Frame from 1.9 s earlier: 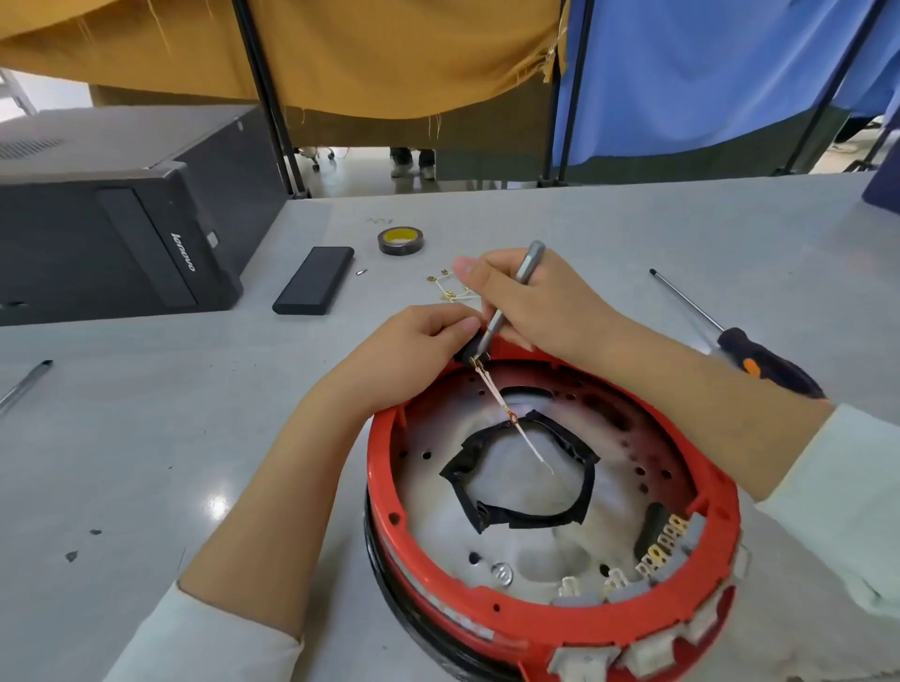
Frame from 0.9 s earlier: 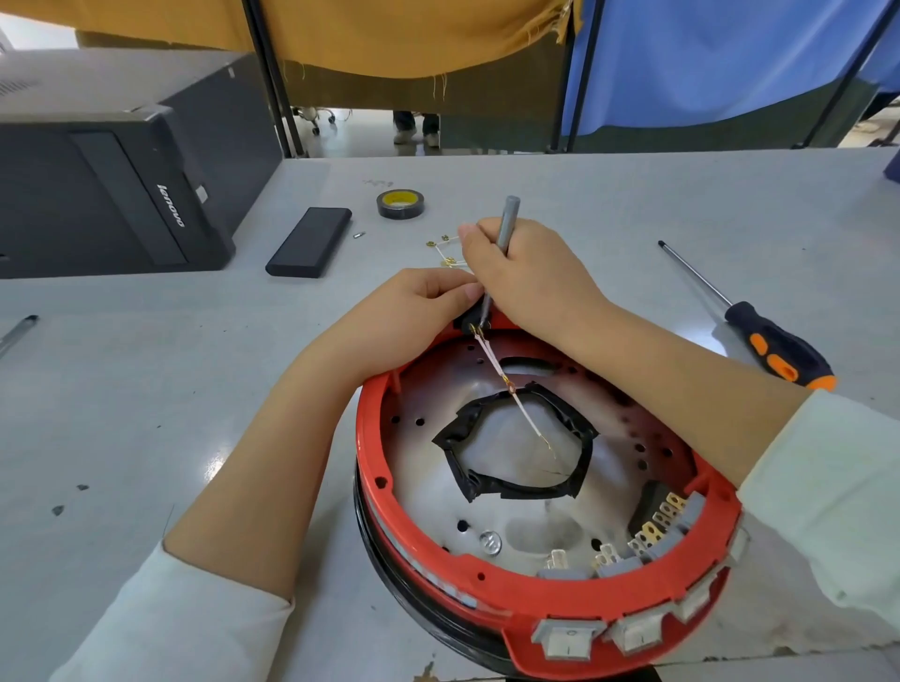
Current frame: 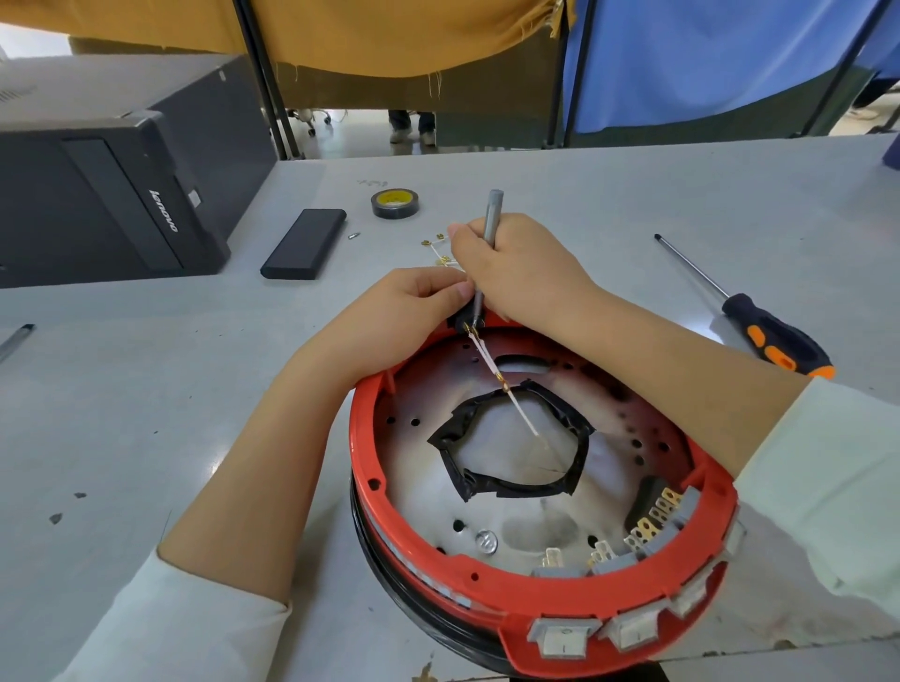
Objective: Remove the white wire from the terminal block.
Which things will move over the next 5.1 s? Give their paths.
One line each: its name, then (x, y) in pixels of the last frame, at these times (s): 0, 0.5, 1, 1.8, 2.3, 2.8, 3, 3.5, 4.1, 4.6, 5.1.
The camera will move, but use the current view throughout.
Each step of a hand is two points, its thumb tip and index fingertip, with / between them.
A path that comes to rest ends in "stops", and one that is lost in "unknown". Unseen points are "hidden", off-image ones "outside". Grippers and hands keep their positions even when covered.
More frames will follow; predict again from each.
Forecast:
silver precision screwdriver: (485, 257) (491, 260) (486, 259) (499, 259) (515, 212) (562, 377) (536, 390) (592, 287) (507, 209) (542, 215) (506, 269)
long white wire with brass ends: (512, 397) (512, 397) (512, 397) (512, 397) (512, 397) (513, 417) (515, 416) (545, 338) (481, 252) hidden hidden
left hand: (469, 282)/(495, 294) (471, 282)/(495, 300) (474, 280)/(501, 291) (473, 281)/(499, 292) (473, 282)/(503, 290) (471, 281)/(500, 287) (469, 281)/(498, 288) (470, 282)/(498, 287) (469, 283)/(497, 285) (466, 270)/(496, 293) (469, 278)/(486, 311)
right hand: (450, 225)/(482, 269) (455, 222)/(493, 272) (461, 224)/(480, 271) (466, 221)/(490, 277) (468, 176)/(485, 204) (498, 417)/(528, 393) (489, 400)/(517, 388) (533, 311)/(565, 334) (491, 227)/(492, 244) (506, 141)/(482, 250) (476, 221)/(497, 272)

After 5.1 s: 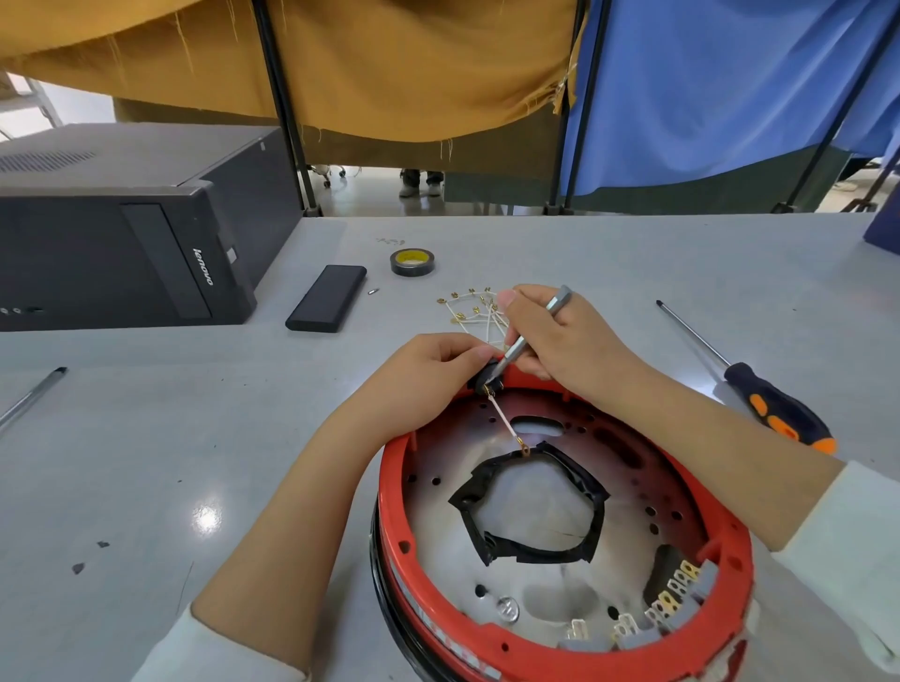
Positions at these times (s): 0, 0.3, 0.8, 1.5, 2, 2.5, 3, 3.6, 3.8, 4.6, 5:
right hand: (499, 293)/(518, 340) (487, 301)/(530, 337) (496, 292)/(526, 333) (487, 302)/(518, 339) (492, 293)/(522, 334) (500, 280)/(517, 329) (487, 295)/(517, 337) (484, 306)/(523, 343) (483, 299)/(516, 340) (492, 281)/(507, 336) (490, 281)/(501, 337)

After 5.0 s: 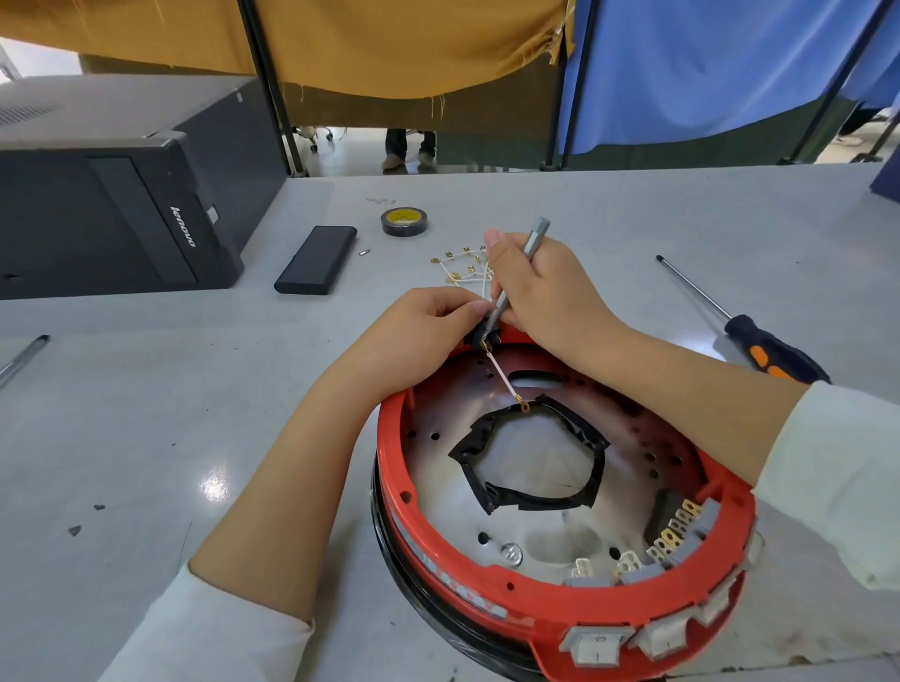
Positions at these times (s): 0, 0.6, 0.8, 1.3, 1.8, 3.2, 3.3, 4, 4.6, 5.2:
silver precision screwdriver: (513, 281) (514, 278) (517, 279) (507, 270) (509, 274) (505, 276) (505, 278) (496, 272) (498, 280) (552, 203)
right hand: (486, 231)/(498, 290) (486, 225)/(498, 283) (484, 230)/(499, 286) (484, 224)/(489, 280) (484, 235)/(513, 281) (480, 231)/(497, 283) (479, 233)/(500, 284) (469, 231)/(486, 288) (462, 239)/(482, 300) (514, 168)/(500, 201)

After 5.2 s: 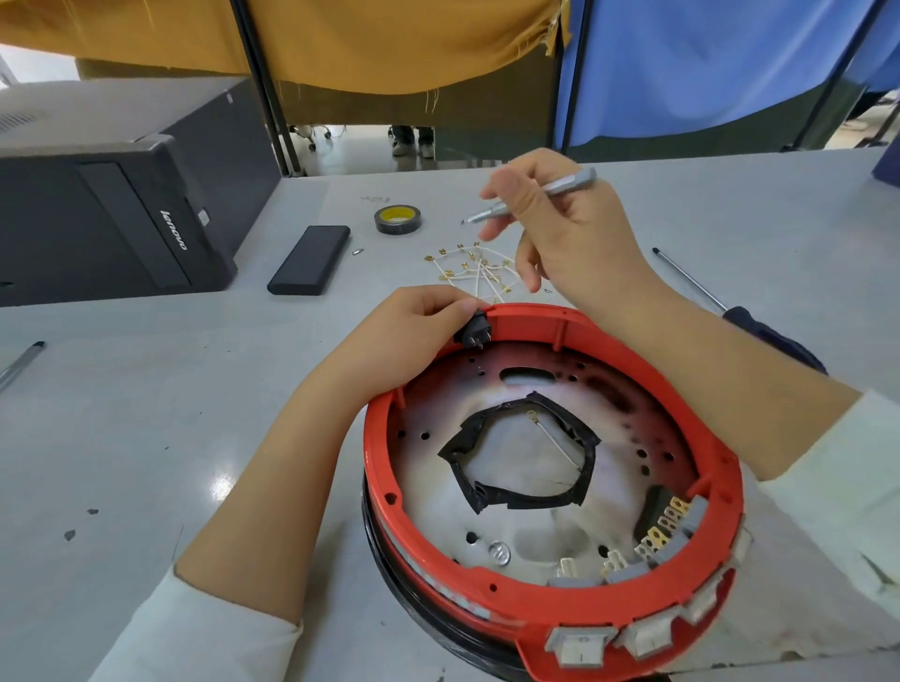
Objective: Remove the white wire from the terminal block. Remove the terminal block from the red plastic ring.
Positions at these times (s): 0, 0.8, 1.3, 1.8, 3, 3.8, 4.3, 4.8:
silver precision screwdriver: (530, 198) (528, 395) (550, 350) (545, 230) (651, 296) (677, 306) stops
short white wire with brass ends: (554, 440) hidden hidden (526, 266) hidden hidden hidden hidden
left hand: (474, 300)/(496, 320) (474, 299)/(495, 321) (476, 299)/(495, 320) (474, 298)/(494, 320) (477, 297)/(498, 317) (477, 291)/(492, 319) (463, 286)/(448, 313) (460, 292)/(451, 335)
right hand: (495, 163)/(484, 197) (541, 415)/(524, 411) (533, 409)/(515, 384) (525, 263)/(515, 245) (679, 308)/(677, 295) (512, 276)/(508, 265) (456, 334)/(483, 293) (459, 327)/(481, 294)

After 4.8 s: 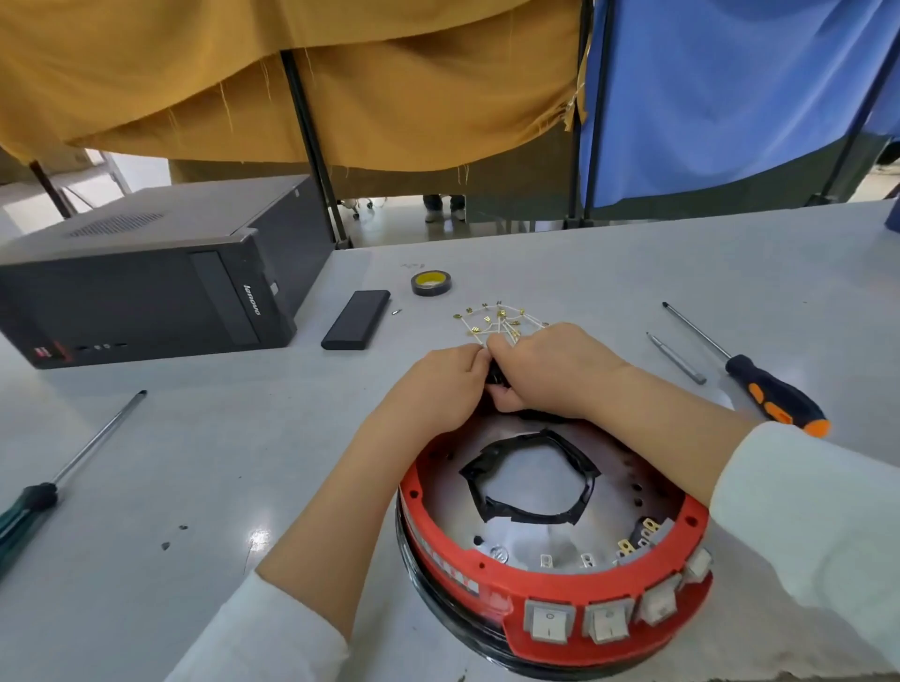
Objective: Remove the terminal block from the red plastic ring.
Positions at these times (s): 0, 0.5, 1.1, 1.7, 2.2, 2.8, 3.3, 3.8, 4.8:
black terminal block: (495, 373) (502, 368) (510, 361) (508, 359) (498, 364) (488, 364) (507, 316) (543, 291) (513, 351)
round appliance base with red plastic ring: (550, 495) (553, 497) (535, 487) (537, 488) (537, 489) (543, 495) (546, 495) (540, 492) (561, 517)
left hand: (481, 346)/(474, 381) (524, 371)/(510, 348) (516, 357)/(484, 346) (514, 354)/(481, 346) (496, 384)/(477, 361) (464, 375)/(472, 369) (466, 380)/(480, 365) (478, 381)/(496, 364) (488, 391)/(512, 375)
right hand: (481, 375)/(500, 346) (514, 389)/(518, 365) (516, 329)/(538, 363) (517, 326)/(537, 360) (501, 386)/(496, 350) (478, 367)/(492, 338) (488, 333)/(514, 325) (524, 289)/(536, 306) (526, 368)/(500, 363)

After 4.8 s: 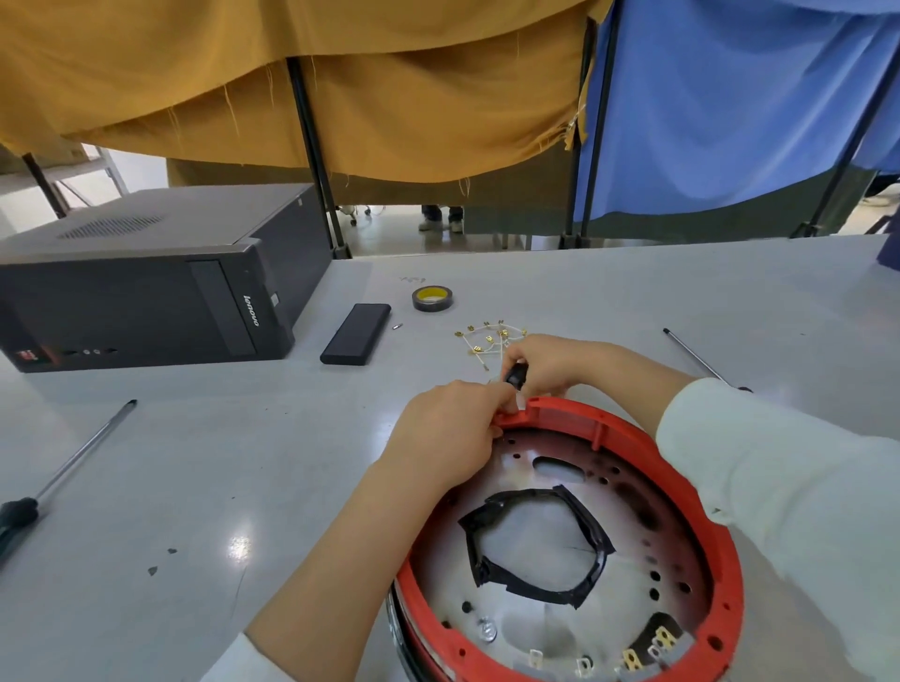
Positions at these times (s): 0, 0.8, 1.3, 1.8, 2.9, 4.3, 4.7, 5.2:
black terminal block: (516, 374) (513, 338) (479, 362) (468, 366) (468, 366) hidden hidden hidden
round appliance base with red plastic ring: (565, 551) (570, 530) (568, 532) (563, 532) (615, 528) (539, 505) stops
left hand: (493, 416)/(518, 401) (487, 402)/(508, 387) (482, 403)/(506, 384) (494, 411)/(505, 393) (501, 419)/(512, 375) (485, 379)/(478, 370) (481, 385)/(483, 370) (480, 385)/(483, 365)
right hand: (529, 391)/(503, 385) (509, 362)/(498, 347) (480, 391)/(462, 362) (490, 341)/(489, 334) (549, 418)/(534, 371) (513, 388)/(501, 365) stops

